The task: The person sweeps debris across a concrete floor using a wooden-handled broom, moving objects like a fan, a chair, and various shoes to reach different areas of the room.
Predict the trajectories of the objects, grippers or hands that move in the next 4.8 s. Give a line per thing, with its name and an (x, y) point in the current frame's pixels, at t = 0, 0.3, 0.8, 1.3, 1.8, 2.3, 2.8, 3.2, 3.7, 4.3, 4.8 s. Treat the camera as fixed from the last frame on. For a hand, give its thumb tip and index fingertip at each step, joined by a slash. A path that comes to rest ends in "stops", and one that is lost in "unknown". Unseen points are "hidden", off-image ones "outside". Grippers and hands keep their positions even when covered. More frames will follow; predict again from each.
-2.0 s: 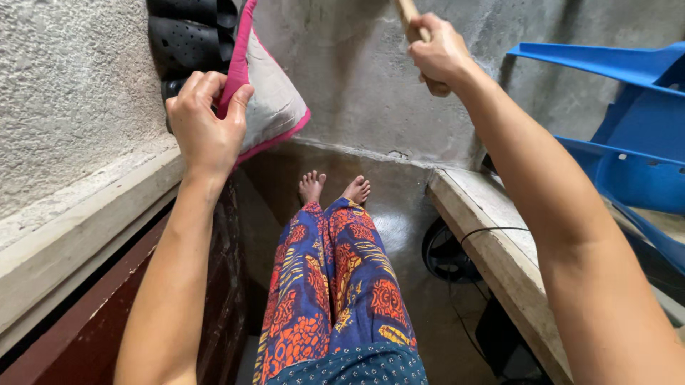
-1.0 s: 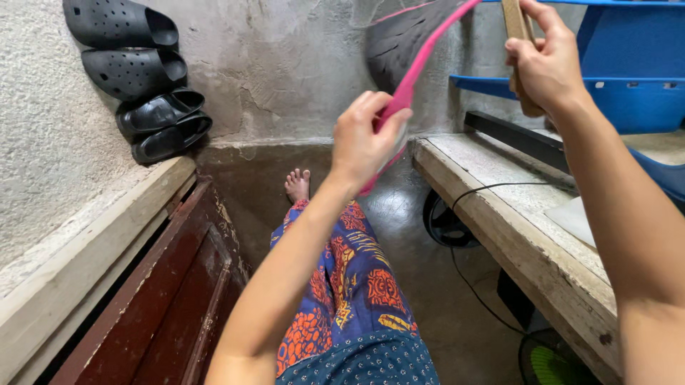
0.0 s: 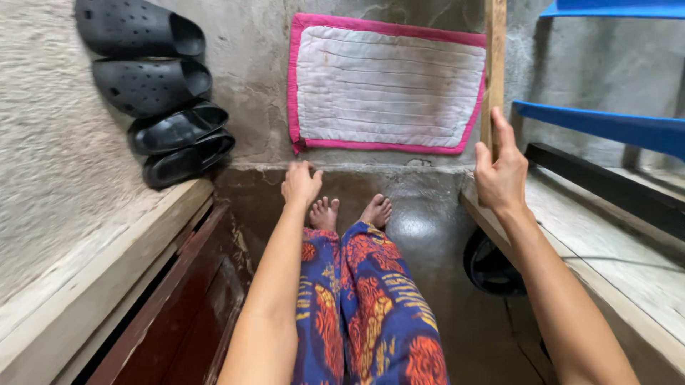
wooden-handled straw broom: (496, 32) (470, 60) (471, 67) (467, 67) (333, 152) (233, 236) outside (293, 4) (124, 3) outside outside
white mat with pink border: (385, 88) (385, 88) (388, 91) (376, 103) (342, 100) stops
left hand: (320, 172)/(310, 166) (334, 162)/(334, 153) (352, 149)/(351, 148) (333, 178)/(333, 166) (290, 214)/(286, 209) (248, 246)/(247, 240) (247, 242)/(247, 235) (272, 207)/(271, 200) (251, 174)/(253, 170) (261, 155)/(266, 153) (257, 100)/(265, 100)
right hand: (478, 145)/(496, 108) (455, 127)/(470, 98) (457, 140)/(472, 112) (455, 190)/(474, 160) (435, 261)/(430, 226) (365, 331)/(355, 292) (393, 116)/(398, 64) (417, 41)/(395, 28) (289, 74)/(294, 35) outside outside

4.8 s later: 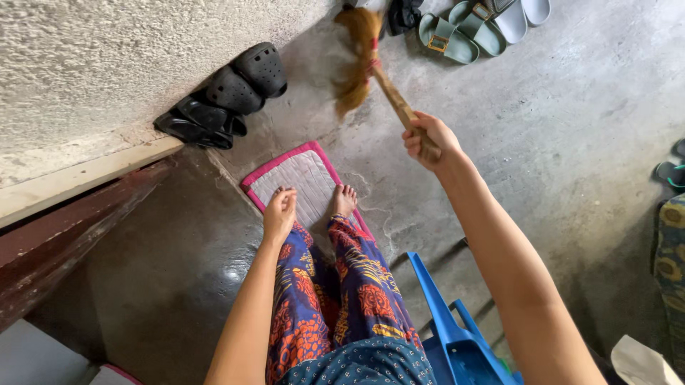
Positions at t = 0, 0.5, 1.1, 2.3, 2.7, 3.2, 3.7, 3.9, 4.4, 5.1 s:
wooden-handled straw broom: (382, 80) (375, 103) (348, 119) (315, 125) (297, 123) (299, 121) (282, 122) (283, 120) (297, 114) (380, 143)
pair of black leather loafers: (200, 122) (200, 122) (200, 122) (200, 122) (200, 122) (202, 128) (268, 183) (266, 177) (254, 172) (254, 172)
pair of black perforated clogs: (246, 80) (246, 80) (246, 80) (246, 80) (246, 80) (246, 80) (246, 80) (246, 80) (246, 80) (250, 175)
left hand: (295, 196)/(296, 195) (301, 200)/(300, 198) (298, 204)/(298, 201) (242, 170)/(247, 167) (202, 141)/(219, 139) (213, 140)/(219, 135) (269, 187)/(274, 187) (269, 184)/(275, 182) (242, 109)/(268, 98) (238, 197)/(254, 172)
right hand: (410, 122)/(405, 118) (414, 142)/(407, 140) (393, 164)/(391, 159) (323, 134)/(322, 134) (319, 140)/(316, 139) (324, 146)/(320, 140) (293, 118)/(291, 121) (296, 117)/(295, 121) (321, 126)/(314, 124) (429, 227)/(438, 203)

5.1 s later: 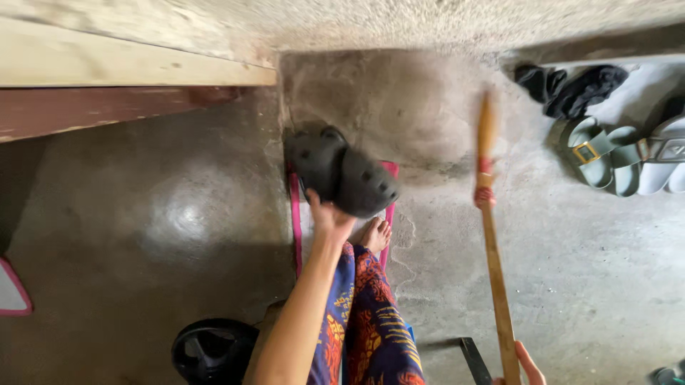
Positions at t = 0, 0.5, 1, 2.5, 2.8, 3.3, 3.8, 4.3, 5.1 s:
wooden-handled straw broom: (488, 219) (352, 183) (313, 137) (419, 206) (427, 211) (322, 194) (507, 210) (377, 186) (590, 311)
pair of black perforated clogs: (342, 174) (268, 237) (231, 250) (243, 239) (254, 235) (264, 235) (287, 230) (285, 244) (330, 238)
left hand: (307, 186)/(339, 168) (242, 252)/(271, 226) (210, 258)/(243, 231) (208, 240)/(249, 216) (217, 238)/(259, 215) (223, 236)/(264, 214) (237, 231)/(282, 210) (235, 241)/(280, 215) (272, 234)/(311, 211)
right hand: (505, 349)/(524, 326) (487, 346)/(469, 291) (370, 264)/(368, 297) (432, 326)/(424, 304) (449, 295)/(440, 278) (388, 281)/(370, 269) (533, 288)/(525, 283) (411, 292)/(402, 274) (578, 351)/(573, 358)

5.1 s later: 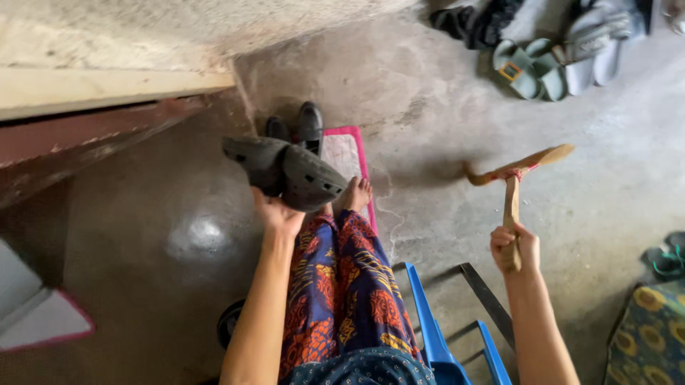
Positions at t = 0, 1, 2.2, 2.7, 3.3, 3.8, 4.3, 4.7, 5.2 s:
wooden-handled straw broom: (513, 187) (501, 170) (458, 132) (438, 107) (421, 85) (399, 84) (393, 86) (390, 85) (387, 88)
pair of black perforated clogs: (285, 170) (272, 170) (306, 113) (330, 84) (280, 68) (257, 62) stops
left hand: (250, 184)/(276, 164) (244, 193)/(271, 170) (274, 138)/(307, 120) (296, 113)/(325, 93) (261, 97)/(277, 71) (242, 92)/(255, 68) (249, 88)/(260, 67) (248, 92)/(268, 86) (279, 147)/(294, 157)
right hand: (512, 220)/(508, 226) (507, 198)/(502, 202) (461, 178)/(462, 172) (446, 153)/(444, 146) (442, 136)/(436, 127) (416, 123)/(413, 115) (407, 124)/(407, 113) (400, 120)/(401, 111) (388, 128)/(393, 115)

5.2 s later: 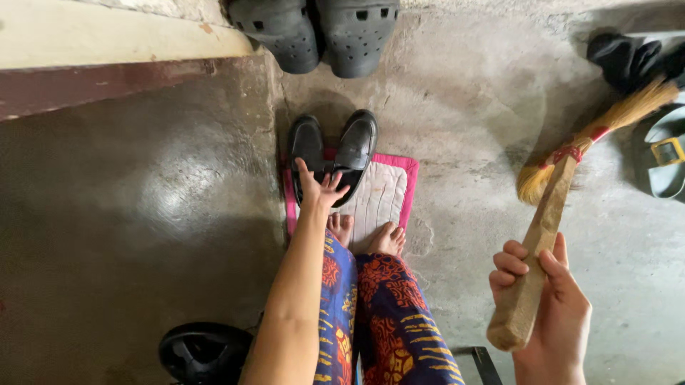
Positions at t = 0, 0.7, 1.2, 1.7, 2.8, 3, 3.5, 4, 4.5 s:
wooden-handled straw broom: (563, 173) (585, 175) (608, 170) (623, 191) outside outside outside outside outside
pair of black leather loafers: (331, 153) (386, 162) (463, 40) (457, 44) stops
left hand: (299, 163)/(313, 176) (361, 169)/(371, 168) (422, 69)/(432, 59) (406, 84)/(412, 90) (385, 287)/(392, 261) (479, 310)/(472, 285) (650, 328)/(616, 300) outside outside
right hand: (543, 255)/(549, 224) (553, 250)/(563, 223) (598, 274)/(599, 234) (588, 305)/(589, 259) outside outside outside outside outside

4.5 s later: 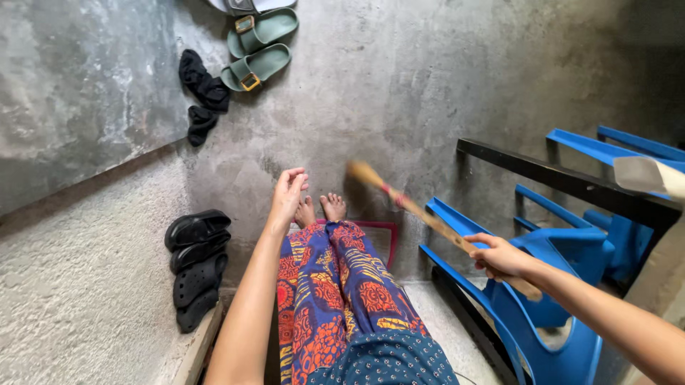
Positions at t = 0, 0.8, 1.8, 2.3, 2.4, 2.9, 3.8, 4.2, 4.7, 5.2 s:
wooden-handled straw broom: (417, 212) (433, 192) (426, 153) (428, 185) (417, 169) (445, 213) (446, 147) (445, 152) (365, 178) (404, 60)
left hand: (303, 174)/(304, 169) (309, 179)/(309, 173) (321, 197)/(323, 192) (315, 186)/(316, 181) (314, 188)/(315, 183) (311, 185)/(312, 180) (320, 189)/(320, 184) (319, 188)/(319, 183) (307, 183)/(307, 178) (285, 185)/(286, 181)
right hand: (472, 252)/(463, 239) (480, 265)/(469, 255) (422, 178)/(415, 178) (421, 212)/(420, 209) (416, 190)/(412, 191) (453, 264)/(448, 251) (423, 219)/(433, 206) (436, 173)/(432, 177) (410, 245)/(404, 228) (403, 123)/(406, 108)

